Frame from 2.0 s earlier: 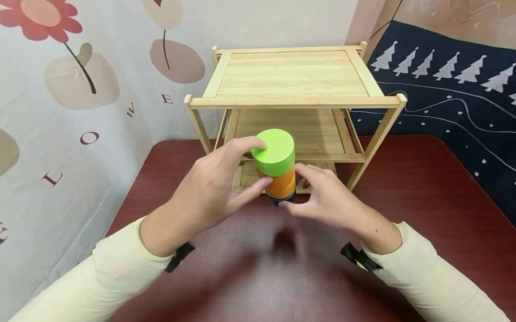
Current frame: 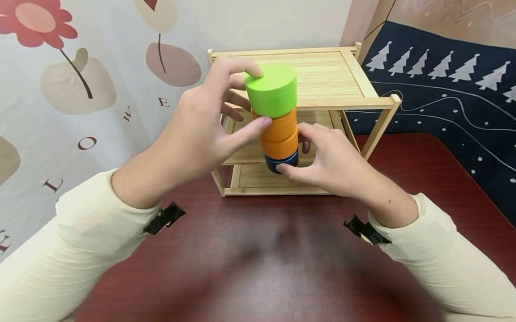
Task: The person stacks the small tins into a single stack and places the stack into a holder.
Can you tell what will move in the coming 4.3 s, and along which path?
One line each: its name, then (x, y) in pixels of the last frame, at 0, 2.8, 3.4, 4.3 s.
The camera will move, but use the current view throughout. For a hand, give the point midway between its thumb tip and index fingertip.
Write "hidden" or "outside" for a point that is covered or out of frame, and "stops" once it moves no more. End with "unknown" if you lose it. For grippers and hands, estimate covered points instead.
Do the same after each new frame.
stack of green, orange and blue tins: (276, 123) (282, 48) (286, 41) (287, 39)
left hand: (255, 98) (259, 1) outside outside
right hand: (276, 154) (273, 93) (273, 83) (275, 76)

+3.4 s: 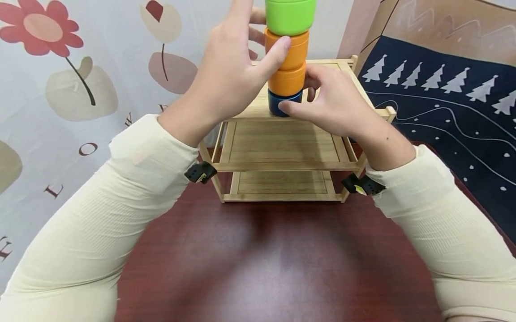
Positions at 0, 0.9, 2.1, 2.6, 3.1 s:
left hand: (277, 13) (277, 13) (274, 18) (259, 47) unknown
right hand: (276, 93) (278, 86) (282, 87) (305, 100) unknown

